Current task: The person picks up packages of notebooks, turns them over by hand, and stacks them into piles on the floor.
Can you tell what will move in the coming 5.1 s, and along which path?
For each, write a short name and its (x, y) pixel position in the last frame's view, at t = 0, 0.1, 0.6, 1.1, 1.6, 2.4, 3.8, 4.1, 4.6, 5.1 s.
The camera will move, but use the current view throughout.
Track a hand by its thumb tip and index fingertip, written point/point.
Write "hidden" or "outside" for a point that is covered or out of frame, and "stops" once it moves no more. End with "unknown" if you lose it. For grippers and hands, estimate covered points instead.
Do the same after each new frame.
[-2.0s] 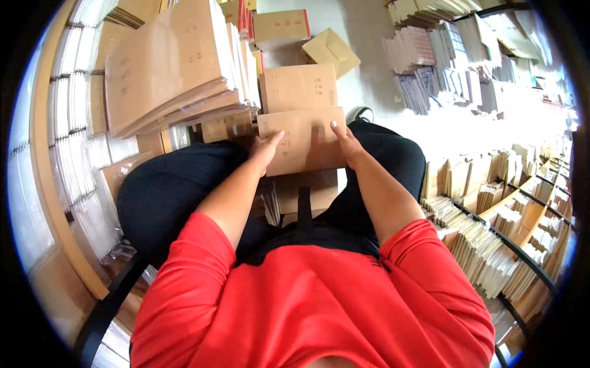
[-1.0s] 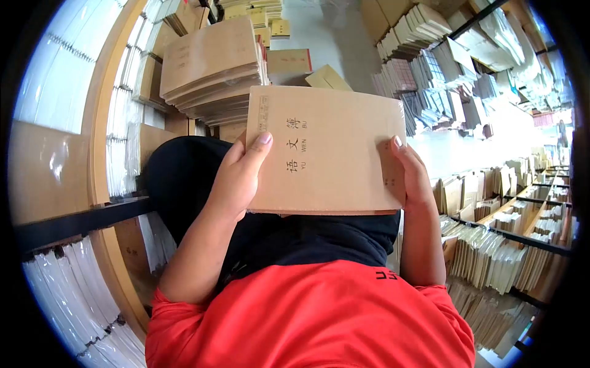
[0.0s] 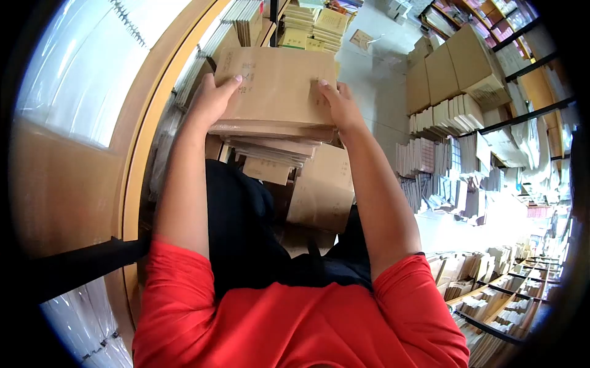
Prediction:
brown wrapped notebook package: (319, 204) (319, 204) (319, 204) (317, 206) (318, 206) (373, 224) (285, 73) stops
left hand: (238, 77)/(224, 80) (239, 77)/(225, 80) (330, 217)/(324, 205) (305, 201)/(295, 200) (304, 200)/(293, 200) (361, 212)/(354, 206) (235, 66)/(215, 68) (234, 68)/(215, 71) (365, 209)/(363, 197) (304, 204)/(293, 202)
right hand: (318, 82)/(328, 83) (322, 82)/(326, 85) (352, 186)/(354, 190) (333, 210)/(337, 211) (336, 204)/(338, 208) (409, 223)/(402, 224) (332, 63)/(344, 76) (328, 68)/(332, 81) (365, 167)/(363, 171) (330, 209)/(338, 211)

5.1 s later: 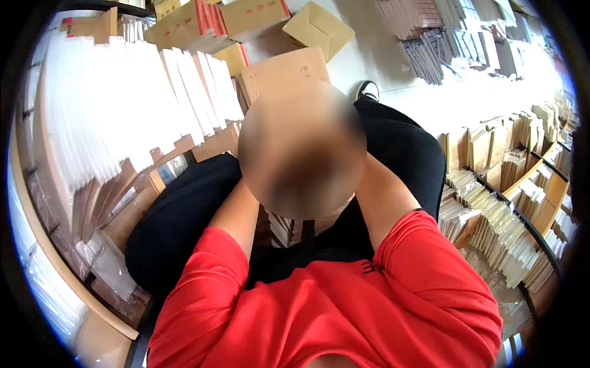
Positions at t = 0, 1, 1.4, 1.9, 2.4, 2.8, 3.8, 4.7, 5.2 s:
brown wrapped notebook package: hidden (308, 143) (336, 229) (272, 367) hidden hidden (51, 170) (50, 146) (50, 146)
left hand: (280, 150)/(271, 148) (277, 153)/(258, 149) (276, 273)/(249, 233) outside unknown
right hand: (319, 133)/(333, 127) (336, 130)/(343, 124) (419, 255)/(404, 221) outside/(382, 350) unknown

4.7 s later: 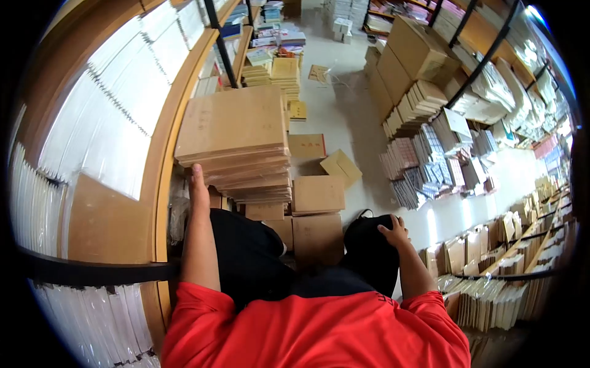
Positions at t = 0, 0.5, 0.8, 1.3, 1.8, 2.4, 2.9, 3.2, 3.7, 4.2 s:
brown wrapped notebook package: (232, 121) (232, 121) (232, 121) (232, 121) (232, 121) (232, 121) (230, 122) (237, 131) (257, 180) (300, 217)
left hand: (194, 166)/(195, 163) (185, 168)/(190, 160) (183, 168)/(189, 158) (173, 171)/(182, 163) (175, 172)/(187, 160) (172, 163)/(179, 153) (180, 145)/(182, 145) (188, 159)/(193, 159) (195, 201)/(204, 198) (247, 215)/(260, 210)
right hand: (378, 228)/(392, 215) (386, 225)/(398, 217) (385, 225)/(397, 217) (386, 226)/(398, 219) (386, 227)/(398, 219) (363, 200)/(367, 194) (264, 116)/(267, 116) (276, 122)/(274, 118) (302, 161)/(295, 155) (358, 197)/(350, 187)

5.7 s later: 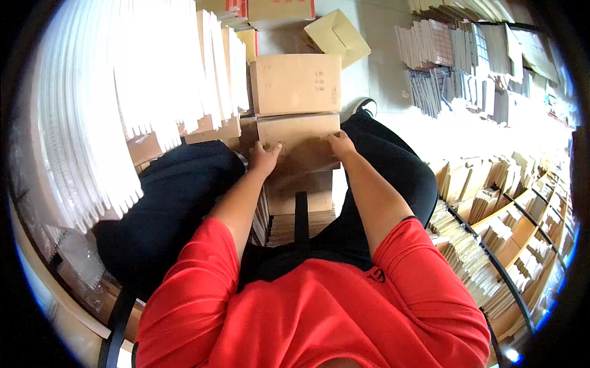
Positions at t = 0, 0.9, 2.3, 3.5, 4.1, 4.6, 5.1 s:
brown wrapped notebook package: (28, 143) (28, 143) (27, 171) (317, 335) (308, 153) (303, 146) (303, 148)
brown wrapped notebook package: (299, 144) (288, 186) (288, 186) hidden hidden hidden hidden
right hand: (325, 135)/(332, 132) (114, 156)/(184, 49) unknown

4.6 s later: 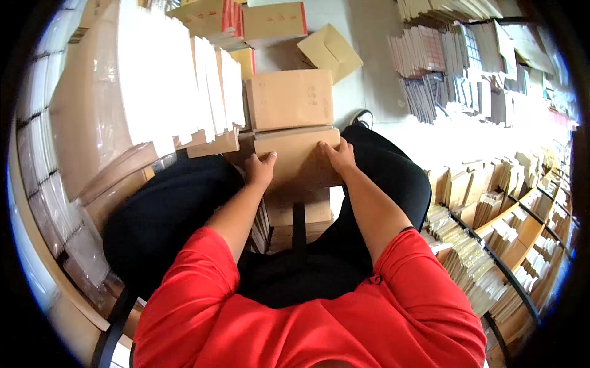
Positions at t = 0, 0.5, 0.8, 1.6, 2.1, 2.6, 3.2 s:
brown wrapped notebook package: (90, 101) (90, 101) (90, 101) (98, 112) (101, 119) (141, 244) (313, 271)
left hand: (276, 153)/(260, 156) (275, 196)/(258, 169) (48, 240)/(40, 222) (53, 186)/(70, 170) (49, 189)/(72, 157) (105, 304)/(100, 269) (252, 290)/(241, 264)
right hand: (321, 143)/(337, 137) (321, 126)/(336, 117) (146, 128)/(185, 67) (116, 95)/(161, 69) (103, 96)/(122, 95) (189, 292)/(180, 237) (383, 284)/(381, 256)

